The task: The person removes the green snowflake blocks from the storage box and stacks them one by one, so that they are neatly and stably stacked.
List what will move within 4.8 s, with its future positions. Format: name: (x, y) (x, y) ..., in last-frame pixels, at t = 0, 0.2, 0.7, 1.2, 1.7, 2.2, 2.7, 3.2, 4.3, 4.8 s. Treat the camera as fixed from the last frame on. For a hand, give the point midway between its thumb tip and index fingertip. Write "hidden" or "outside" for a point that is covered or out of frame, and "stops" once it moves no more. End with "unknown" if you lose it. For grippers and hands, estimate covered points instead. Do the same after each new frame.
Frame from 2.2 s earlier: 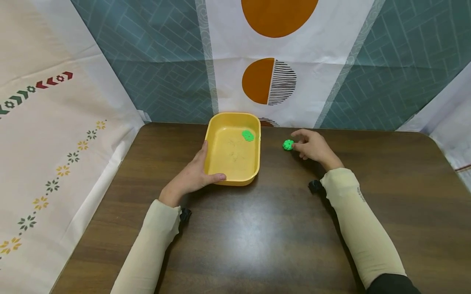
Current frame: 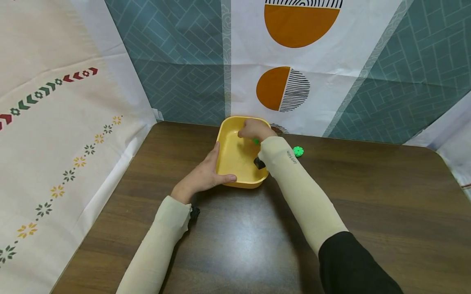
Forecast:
green snowflake block: hidden hidden hidden (231, 149) (231, 150) (228, 148) (227, 128) (238, 118) (265, 127) (270, 136)
right hand: (240, 135) (239, 139) (225, 147) (230, 144) (231, 150) (229, 146) (227, 126) (234, 117) (264, 127) (269, 137)

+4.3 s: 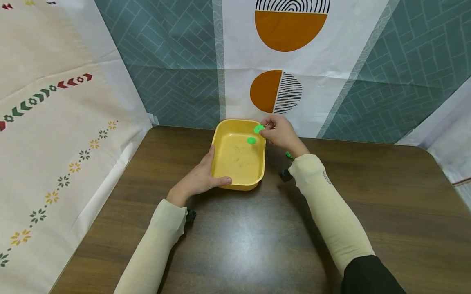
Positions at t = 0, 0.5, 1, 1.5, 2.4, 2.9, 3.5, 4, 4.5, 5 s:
green snowflake block: (259, 129) (264, 138) (265, 139) (265, 138) (265, 136) (265, 135) (291, 139) (295, 149) stops
right hand: (258, 130) (263, 139) (264, 140) (265, 140) (265, 138) (266, 137) (291, 141) (296, 151) stops

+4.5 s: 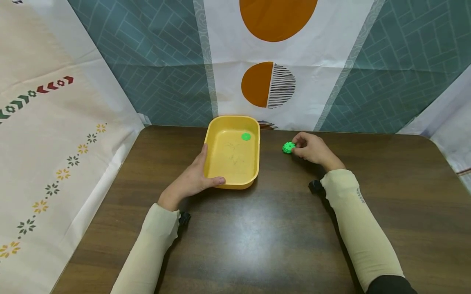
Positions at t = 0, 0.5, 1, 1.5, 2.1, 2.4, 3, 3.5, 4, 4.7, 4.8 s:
right hand: (291, 147) (291, 147) (290, 147) (290, 147) (290, 135) (285, 126) (266, 116) (248, 114) (230, 117) (230, 125) (230, 127)

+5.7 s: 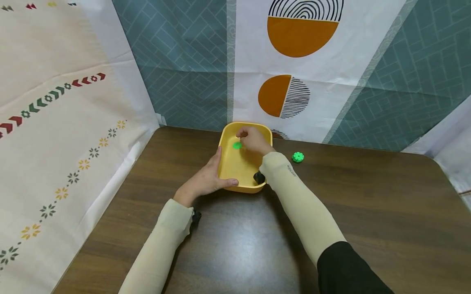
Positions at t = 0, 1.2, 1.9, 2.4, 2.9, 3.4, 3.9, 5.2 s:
green snowflake block: (237, 146) (236, 143) (234, 138) (240, 121) (266, 134) (271, 138) (272, 139) (295, 141)
right hand: (236, 139) (235, 144) (232, 139) (237, 123) (265, 135) (270, 140) (271, 142) (296, 144)

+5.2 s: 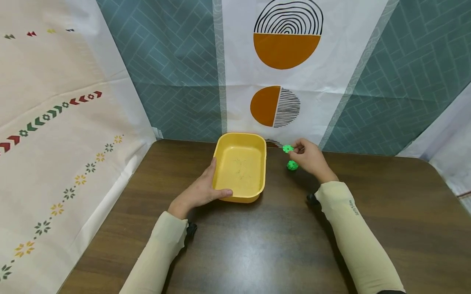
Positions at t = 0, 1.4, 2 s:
green snowflake block: (288, 149) (293, 163) (293, 162)
right hand: (289, 151) (295, 163) (294, 163)

